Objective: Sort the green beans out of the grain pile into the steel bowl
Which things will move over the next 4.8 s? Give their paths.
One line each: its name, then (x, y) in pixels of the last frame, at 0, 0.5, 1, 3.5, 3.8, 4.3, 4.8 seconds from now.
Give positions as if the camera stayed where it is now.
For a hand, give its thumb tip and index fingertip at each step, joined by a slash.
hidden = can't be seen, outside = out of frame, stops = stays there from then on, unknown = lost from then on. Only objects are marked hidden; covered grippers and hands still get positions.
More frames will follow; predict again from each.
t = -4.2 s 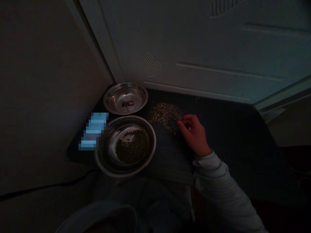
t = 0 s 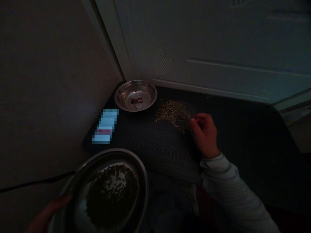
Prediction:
clear plastic scraper card: (185, 116) (181, 121) (183, 121) (161, 138) (169, 133) (198, 136) (191, 133)
right hand: (192, 122)/(194, 118) (189, 124)/(190, 120) (190, 123)/(190, 119) (174, 141)/(166, 139) (182, 136)/(178, 130) (205, 146)/(203, 141) (200, 141)/(199, 137)

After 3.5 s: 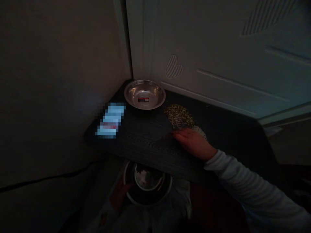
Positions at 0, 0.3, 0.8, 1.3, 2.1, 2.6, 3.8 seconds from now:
clear plastic scraper card: (167, 137) (176, 132) (201, 139) (195, 135) (192, 138) (186, 146) (176, 150)
left hand: (133, 180)/(132, 168) (134, 180)/(132, 169) (136, 179)/(134, 169) (136, 179)/(134, 169) (137, 178)/(135, 168) (138, 178)/(136, 168) (141, 179)/(139, 166)
right hand: (178, 141)/(171, 138) (188, 136)/(184, 131) (206, 147)/(205, 143) (202, 143)/(201, 139) (199, 145)/(197, 141) (194, 152)/(192, 148) (183, 156)/(180, 151)

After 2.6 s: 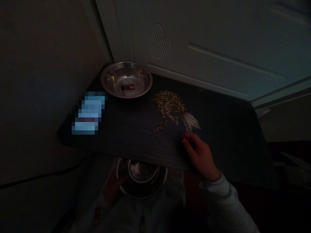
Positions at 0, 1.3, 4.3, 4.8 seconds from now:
large steel bowl with green beans: (142, 173) (145, 172) (146, 167) (145, 168)
clear plastic scraper card: (176, 137) (165, 142) (160, 128) (158, 130)
right hand: (185, 142)/(182, 138) (173, 148)/(170, 142) (170, 134)/(166, 130) (168, 136)/(164, 133)

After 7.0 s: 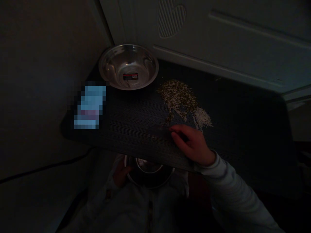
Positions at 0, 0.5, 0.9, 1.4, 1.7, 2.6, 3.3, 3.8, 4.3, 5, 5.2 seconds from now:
clear plastic scraper card: (162, 129) (159, 131) (160, 131) (159, 130) (159, 131) (164, 126) (163, 129) (157, 141) (156, 151) (167, 142) (169, 145)
left hand: (135, 165)/(135, 154) (135, 165)/(135, 154) (134, 165)/(135, 153) (135, 165)/(135, 153) (135, 165)/(135, 154) (134, 164)/(134, 156) (134, 163)/(131, 150) (135, 164)/(133, 152) stops
right hand: (174, 137)/(169, 130) (172, 138)/(166, 132) (172, 137)/(167, 132) (172, 137)/(167, 131) (171, 137)/(166, 132) (176, 133)/(172, 128) (174, 136)/(169, 131) (168, 146)/(166, 143) (166, 156)/(167, 154) (179, 147)/(176, 147) (179, 149)/(177, 150)

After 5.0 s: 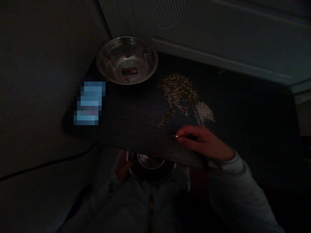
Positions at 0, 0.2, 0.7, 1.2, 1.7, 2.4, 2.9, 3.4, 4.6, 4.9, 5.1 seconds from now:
right hand: (180, 141)/(177, 142) (180, 144)/(178, 145) (178, 145)/(177, 146) (178, 145)/(177, 146) (177, 146)/(176, 146) (178, 142)/(178, 142) (181, 139)/(182, 140) (181, 140)/(182, 141) (179, 141)/(178, 142) (179, 139)/(179, 140) (181, 134)/(181, 136)

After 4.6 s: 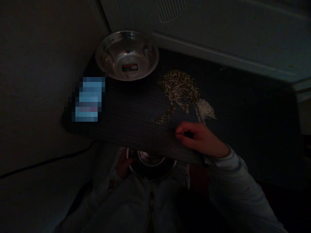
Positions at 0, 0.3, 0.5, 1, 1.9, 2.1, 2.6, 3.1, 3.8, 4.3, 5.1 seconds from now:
large steel bowl with green beans: (152, 156) (152, 156) (151, 157) (151, 157) (151, 157) (152, 159) (153, 161) (152, 167) (152, 164) (152, 162) (150, 157)
clear plastic scraper card: (168, 133) (169, 132) (171, 129) (172, 124) (163, 144) (161, 145) (162, 145) (181, 134) (181, 139) (202, 119) (173, 118)
left hand: (136, 156)/(136, 145) (136, 157)/(135, 145) (136, 156)/(135, 145) (135, 156)/(133, 145) (135, 157)/(135, 143) (136, 158)/(136, 143) (136, 162)/(138, 147) (134, 167)/(138, 156) (136, 164)/(138, 156) (136, 162)/(138, 150) (134, 162)/(135, 145)
right hand: (178, 138)/(178, 139) (179, 136)/(178, 137) (181, 132)/(180, 133) (182, 129)/(179, 129) (169, 148)/(169, 146) (169, 148)/(169, 146) (169, 151)/(167, 146) (191, 140)/(188, 134) (187, 142)/(187, 143) (211, 123)/(206, 119) (182, 120)/(180, 113)

